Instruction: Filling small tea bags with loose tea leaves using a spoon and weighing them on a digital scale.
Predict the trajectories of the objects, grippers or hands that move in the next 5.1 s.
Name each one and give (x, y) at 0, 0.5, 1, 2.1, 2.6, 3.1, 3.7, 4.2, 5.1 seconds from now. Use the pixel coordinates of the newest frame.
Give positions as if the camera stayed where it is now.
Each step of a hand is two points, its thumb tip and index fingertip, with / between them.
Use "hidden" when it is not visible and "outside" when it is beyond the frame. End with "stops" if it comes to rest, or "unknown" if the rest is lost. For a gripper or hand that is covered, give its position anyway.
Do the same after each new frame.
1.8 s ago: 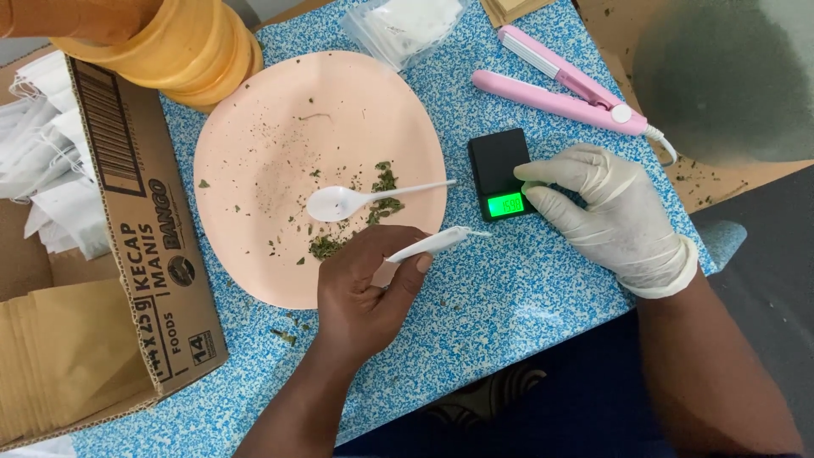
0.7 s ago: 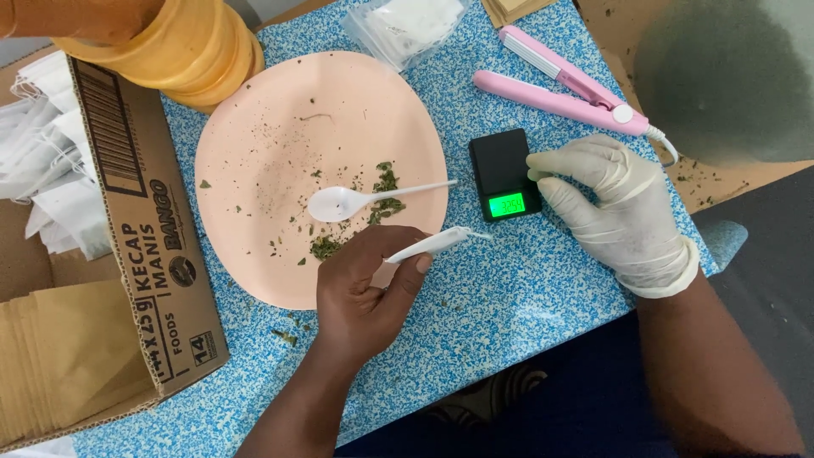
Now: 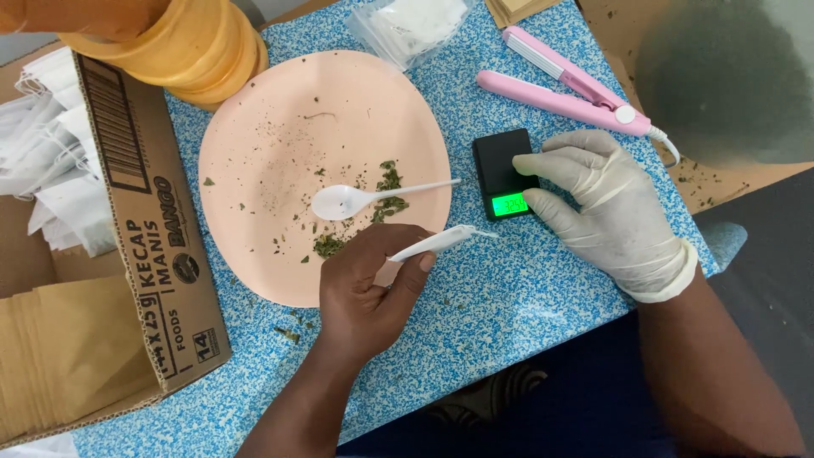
right hand: (524, 191)/(519, 161) (525, 191)/(521, 160) (524, 189)/(519, 159) (544, 174)/(539, 163) (541, 180)/(532, 166) (542, 179)/(531, 166) (540, 179)/(533, 164) (536, 182)/(530, 165) (505, 222)/(516, 143)

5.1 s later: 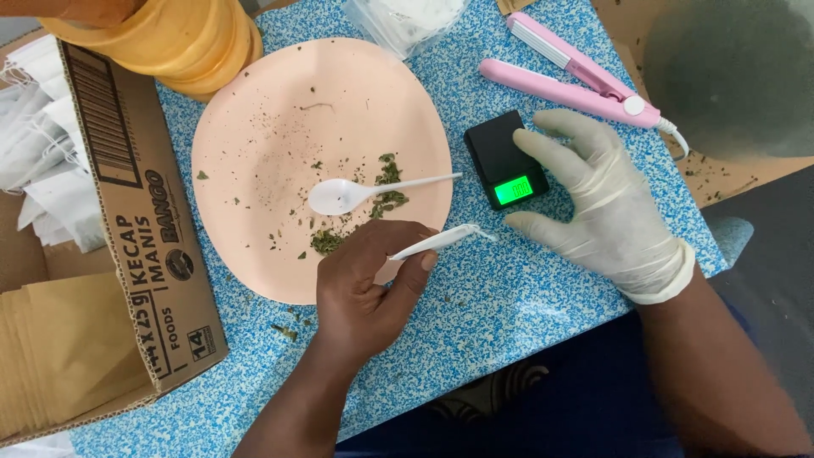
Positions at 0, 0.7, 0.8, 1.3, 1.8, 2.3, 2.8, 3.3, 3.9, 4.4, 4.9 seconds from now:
white filled tea bag: (435, 240) (407, 226) (407, 226) (405, 224) (417, 227) (429, 235) (425, 234) (426, 237) (427, 238) (441, 247) (444, 252)
left hand: (429, 254)/(435, 235) (400, 243)/(398, 219) (399, 240)/(397, 217) (397, 239)/(395, 215) (410, 243)/(409, 217) (421, 248)/(422, 227) (420, 244)/(419, 222) (421, 249)/(425, 228) (418, 251)/(420, 230) (434, 260)/(439, 241) (439, 264)/(443, 244)
right hand: (508, 217)/(521, 136) (494, 219)/(499, 138) (491, 211)/(499, 135) (507, 205)/(516, 122) (530, 178)/(555, 110) (481, 238)/(470, 199) (468, 244)/(470, 233) (458, 266)/(452, 246) (545, 204)/(522, 198) (481, 250)/(474, 219) (474, 247)/(474, 230)

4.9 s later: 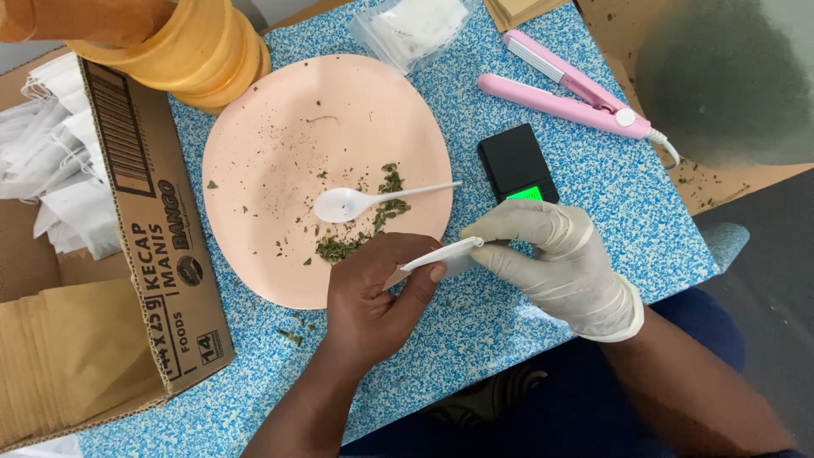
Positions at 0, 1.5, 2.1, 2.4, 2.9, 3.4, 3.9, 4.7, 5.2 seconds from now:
white filled tea bag: (444, 257) (507, 160) stops
left hand: (439, 268)/(442, 248) (422, 263)/(428, 245) (422, 263)/(428, 248) (422, 262)/(429, 247) (424, 262)/(430, 248) (431, 259)/(431, 244) (428, 259)/(430, 241) (433, 258)/(433, 242) (435, 260)/(439, 244)
right hand: (473, 251)/(472, 235) (529, 140)/(524, 129) (535, 138)/(531, 122) (532, 139)/(532, 128) (532, 136)/(530, 125) (527, 135)/(530, 126) (534, 130)/(535, 128) (534, 131)/(532, 127) (531, 137)/(535, 131)

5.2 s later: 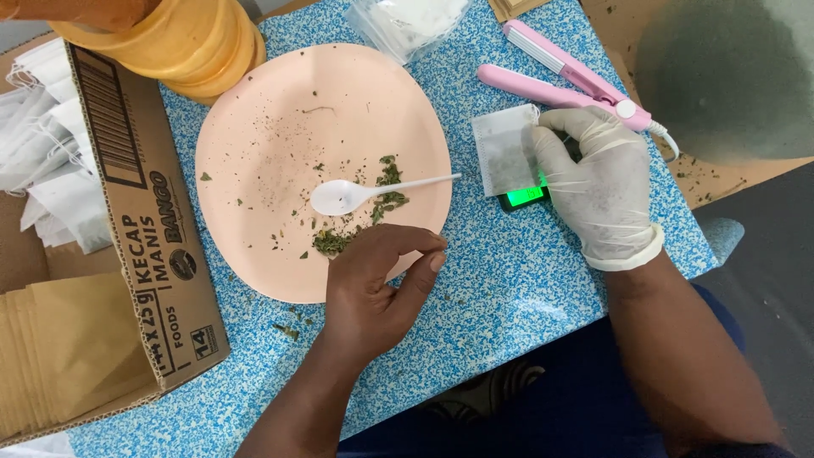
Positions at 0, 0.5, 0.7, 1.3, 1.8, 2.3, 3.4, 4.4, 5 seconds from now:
left hand: (438, 250)/(442, 235) (439, 253)/(445, 235) (438, 252)/(442, 236) (436, 251)/(442, 236) (440, 254)/(446, 236) (441, 257)/(445, 236) (421, 240)/(419, 229) (300, 223)/(304, 213) (315, 223)/(318, 215)

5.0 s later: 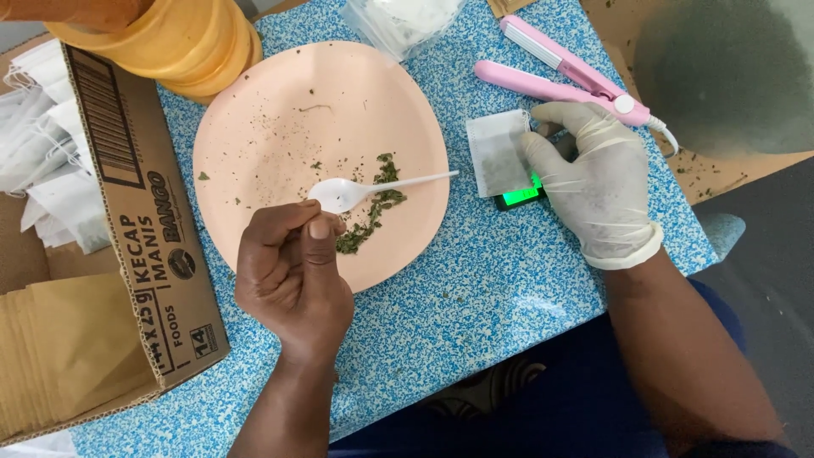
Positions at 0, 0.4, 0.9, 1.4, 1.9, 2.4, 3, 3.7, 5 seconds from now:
white filled tea bag: (500, 153) (501, 152) (509, 142) (522, 147) (528, 145) (531, 149) (532, 149) (621, 101) (411, 156)
left hand: (311, 223)/(314, 215) (320, 222)/(314, 208) (321, 222)/(315, 211) (323, 224)/(317, 210) (322, 225)/(320, 210) (327, 225)/(320, 211) (339, 224)/(335, 211) (394, 228)/(396, 217) (393, 170)/(392, 167)
right hand: (526, 134)/(536, 114) (502, 160)/(520, 112) (506, 162)/(525, 106) (536, 138)/(557, 80) (544, 134)/(550, 102) (553, 133)/(561, 108) (551, 129)/(563, 111) (644, 81)/(664, 62) (519, 147)/(512, 133)

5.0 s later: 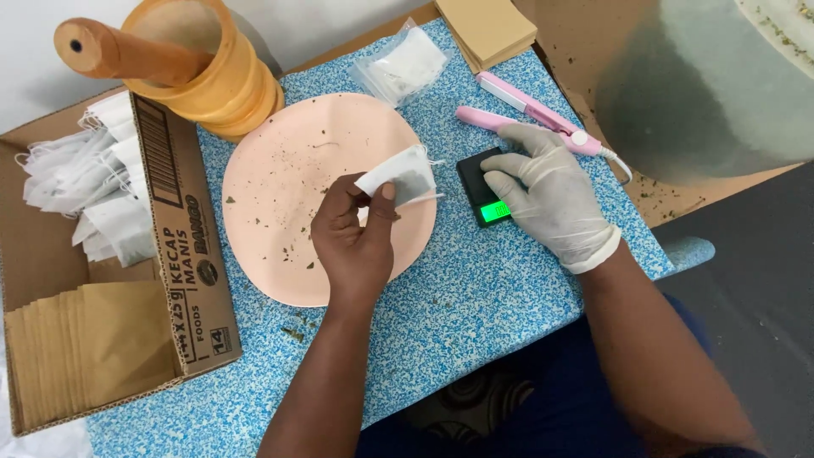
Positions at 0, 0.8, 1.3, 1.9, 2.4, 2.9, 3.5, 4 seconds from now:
white filled tea bag: (401, 177) (400, 177) (403, 178) (416, 182) (430, 187) (442, 193) (483, 163) (482, 167)
left hand: (386, 188)/(386, 186) (386, 190)/(382, 190) (389, 189)/(383, 193) (401, 193)/(399, 191) (415, 196)/(410, 195) (430, 200)/(427, 193) (410, 199)/(404, 182) (409, 198)/(404, 183)
right hand: (490, 171)/(484, 160) (483, 175)/(480, 169) (480, 174)/(481, 163) (503, 162)/(504, 136) (469, 199)/(469, 165) (462, 201)/(469, 168) (507, 176)/(506, 129) (527, 151)/(529, 118)

